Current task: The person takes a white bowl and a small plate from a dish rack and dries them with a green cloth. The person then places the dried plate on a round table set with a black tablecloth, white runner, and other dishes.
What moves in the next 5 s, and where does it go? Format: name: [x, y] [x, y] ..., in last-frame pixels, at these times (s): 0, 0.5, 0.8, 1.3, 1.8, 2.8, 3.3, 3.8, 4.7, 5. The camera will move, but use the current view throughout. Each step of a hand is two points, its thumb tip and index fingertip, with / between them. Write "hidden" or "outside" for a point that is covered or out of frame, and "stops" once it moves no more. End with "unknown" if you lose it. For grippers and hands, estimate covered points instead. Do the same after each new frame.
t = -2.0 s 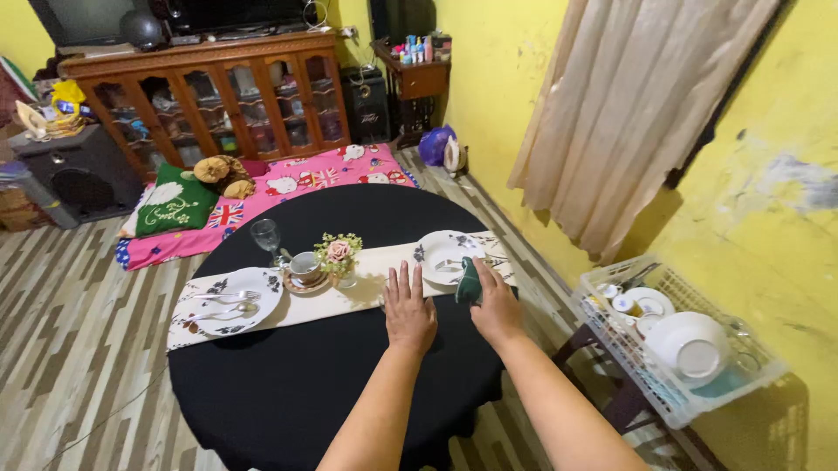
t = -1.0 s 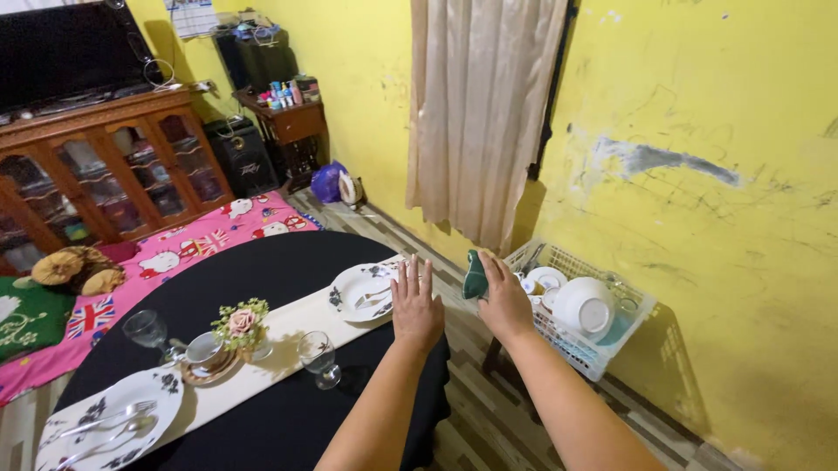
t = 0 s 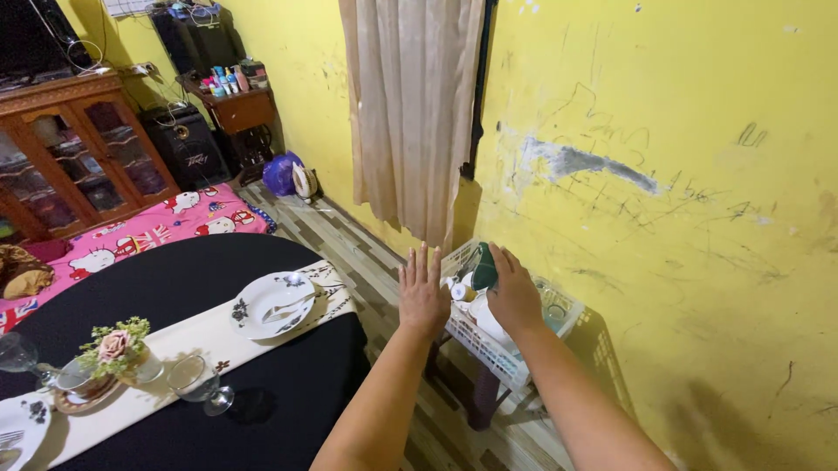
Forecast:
green striped cloth: [484, 267] [499, 253] [500, 243] [503, 243] [504, 241] [487, 274] [480, 287] [478, 289] [488, 279] [490, 278]
left hand: [447, 290]/[437, 249] [461, 274]/[457, 234] [464, 260]/[461, 221] [467, 258]/[467, 224] [473, 260]/[471, 230] [473, 292]/[464, 278] [474, 294]/[463, 281] [474, 300]/[460, 288] [480, 293]/[455, 284] [481, 293]/[455, 281]
right hand: [493, 291]/[491, 244] [506, 276]/[506, 232] [505, 263]/[507, 221] [507, 262]/[511, 226] [509, 257]/[511, 227] [489, 282]/[493, 267] [478, 293]/[484, 289] [479, 295]/[485, 290] [481, 279]/[489, 281] [484, 280]/[490, 279]

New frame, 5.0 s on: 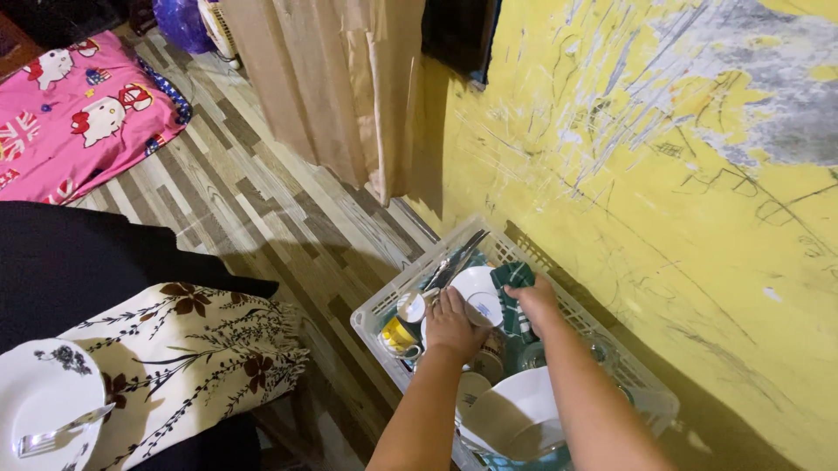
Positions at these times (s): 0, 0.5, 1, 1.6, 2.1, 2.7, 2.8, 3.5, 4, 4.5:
green striped cloth: [513, 284] [523, 281] [537, 278] [596, 279] [571, 462] [677, 465] [676, 459] outside outside outside
small white plate with brown rim: [477, 296] [486, 292] [492, 288] [524, 314] [489, 351] outside outside outside outside [552, 462]
left hand: [493, 328]/[449, 290] [490, 330]/[446, 284] [467, 279]/[451, 275] [469, 286]/[479, 289] [460, 343]/[494, 356] [507, 413]/[532, 437] [504, 430]/[539, 457] [491, 433]/[509, 455] [427, 443]/[466, 387] [485, 417]/[510, 381]
right hand: [502, 291]/[513, 282] [515, 287]/[526, 275] [524, 283]/[534, 270] [575, 288]/[592, 245] outside/[581, 409] outside/[692, 350] outside/[679, 329] [695, 441]/[679, 389] outside/[675, 442] outside/[795, 427]

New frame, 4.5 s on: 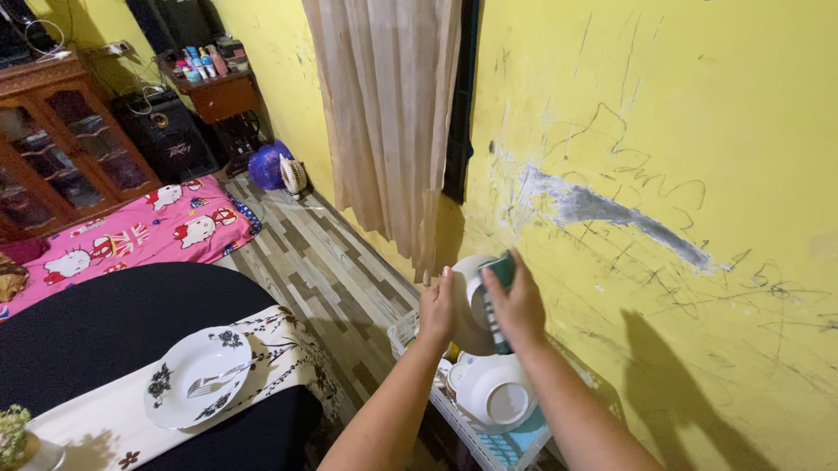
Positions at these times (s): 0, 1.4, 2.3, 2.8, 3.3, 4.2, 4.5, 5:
green striped cloth: [498, 288] [514, 295] [515, 273] [499, 267] [473, 300] [515, 296] [504, 303] [514, 280]
small white plate with brown rim: [473, 304] [475, 303] [476, 291] [468, 289] [454, 277] [468, 286] [462, 279] [472, 283]
left hand: [448, 276]/[460, 284] [433, 268]/[447, 281] [434, 261]/[446, 270] [426, 268]/[439, 273] [410, 271]/[427, 275] [418, 258]/[425, 274] [412, 257]/[418, 270] [436, 249]/[444, 268]
right hand: [478, 271]/[507, 252] [498, 271]/[506, 272] [502, 269]/[521, 261] [488, 268]/[505, 248] [456, 316]/[476, 279] [502, 270]/[511, 265] [497, 281]/[503, 282] [498, 264]/[516, 256]

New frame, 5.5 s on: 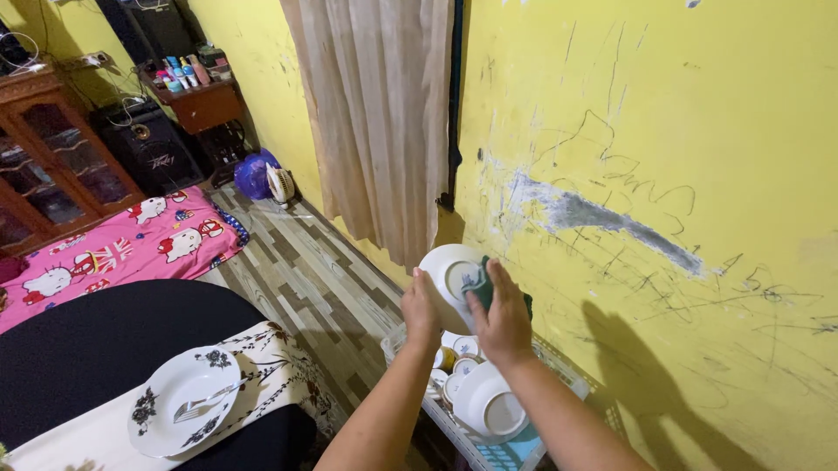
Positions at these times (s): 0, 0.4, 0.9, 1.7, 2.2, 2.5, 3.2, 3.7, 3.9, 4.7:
green striped cloth: [483, 290] [472, 287] [469, 290] [454, 310] [459, 319] [474, 311] [504, 321] [518, 308] [512, 306] [487, 299]
small white plate with brown rim: [457, 284] [455, 304] [461, 316] [450, 284] [449, 286] [450, 291] [459, 298] [470, 300] [467, 296] [456, 285]
left hand: [416, 265]/[432, 277] [434, 277]/[451, 292] [434, 281]/[451, 298] [417, 278]/[434, 293] [413, 272]/[431, 287] [409, 274]/[423, 286] [408, 276]/[425, 285] [436, 265]/[439, 275] [426, 266]/[434, 272] [415, 257]/[429, 279]
right hand: [468, 291]/[488, 260] [455, 288]/[467, 260] [452, 295]/[463, 267] [431, 333]/[436, 291] [439, 339]/[443, 299] [460, 328]/[468, 289] [497, 298]/[496, 298] [499, 284]/[505, 281] [500, 278]/[505, 280] [470, 296]/[495, 267]

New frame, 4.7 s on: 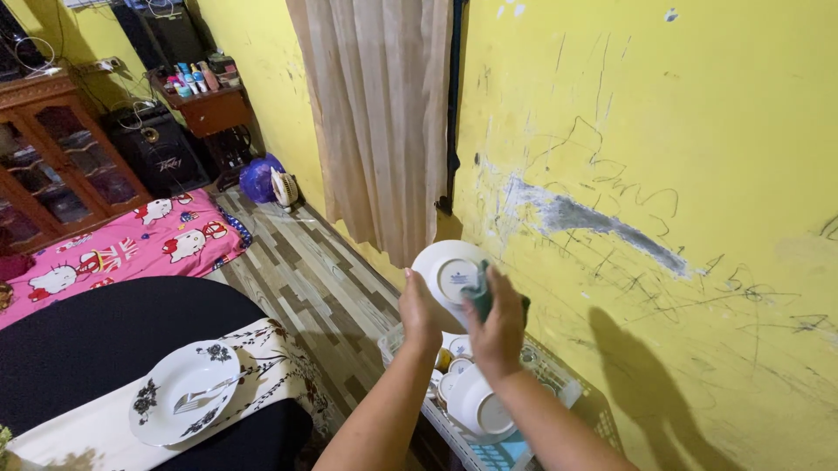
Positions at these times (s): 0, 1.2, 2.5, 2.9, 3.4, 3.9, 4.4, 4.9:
green striped cloth: [481, 296] [467, 305] [499, 307] [511, 319] [509, 317] [516, 315] [511, 313] [495, 305]
small white plate with brown rim: [452, 283] [443, 289] [462, 309] [465, 297] [465, 298] [470, 306] [468, 295] [461, 286]
left hand: [412, 254]/[426, 277] [406, 271]/[420, 284] [418, 278]/[443, 296] [421, 269]/[429, 286] [425, 268]/[436, 277] [440, 268]/[440, 280] [432, 269]/[442, 281] [413, 268]/[431, 275]
right hand: [464, 292]/[489, 265] [449, 318]/[469, 277] [477, 279]/[489, 274] [498, 286]/[500, 289] [502, 284]/[499, 292] [499, 284]/[505, 286] [506, 281]/[511, 287] [479, 277]/[507, 274]

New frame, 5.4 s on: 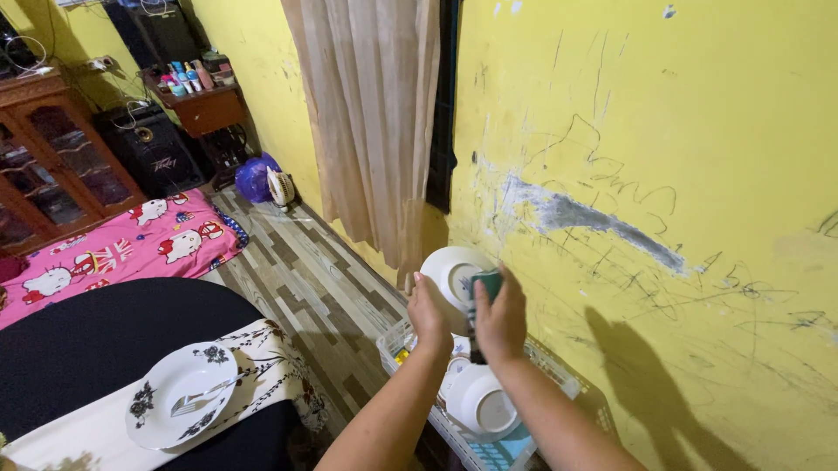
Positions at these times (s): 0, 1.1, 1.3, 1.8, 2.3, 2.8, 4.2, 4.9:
green striped cloth: [484, 293] [473, 276] [453, 283] [491, 290] [497, 306] [476, 290] [459, 289] [488, 287]
small white plate with brown rim: [456, 285] [466, 315] [448, 291] [459, 298] [456, 279] [450, 268] [444, 270] [464, 303]
left hand: [420, 271]/[435, 277] [437, 274]/[448, 295] [435, 269]/[449, 289] [417, 269]/[430, 286] [410, 259]/[426, 281] [430, 238]/[439, 273] [444, 259]/[446, 261] [433, 278]/[444, 275]
right hand: [476, 281]/[499, 266] [467, 266]/[487, 255] [442, 282]/[461, 259] [483, 282]/[499, 264] [489, 281]/[495, 281] [463, 302]/[472, 275] [452, 277]/[467, 246] [471, 278]/[491, 265]

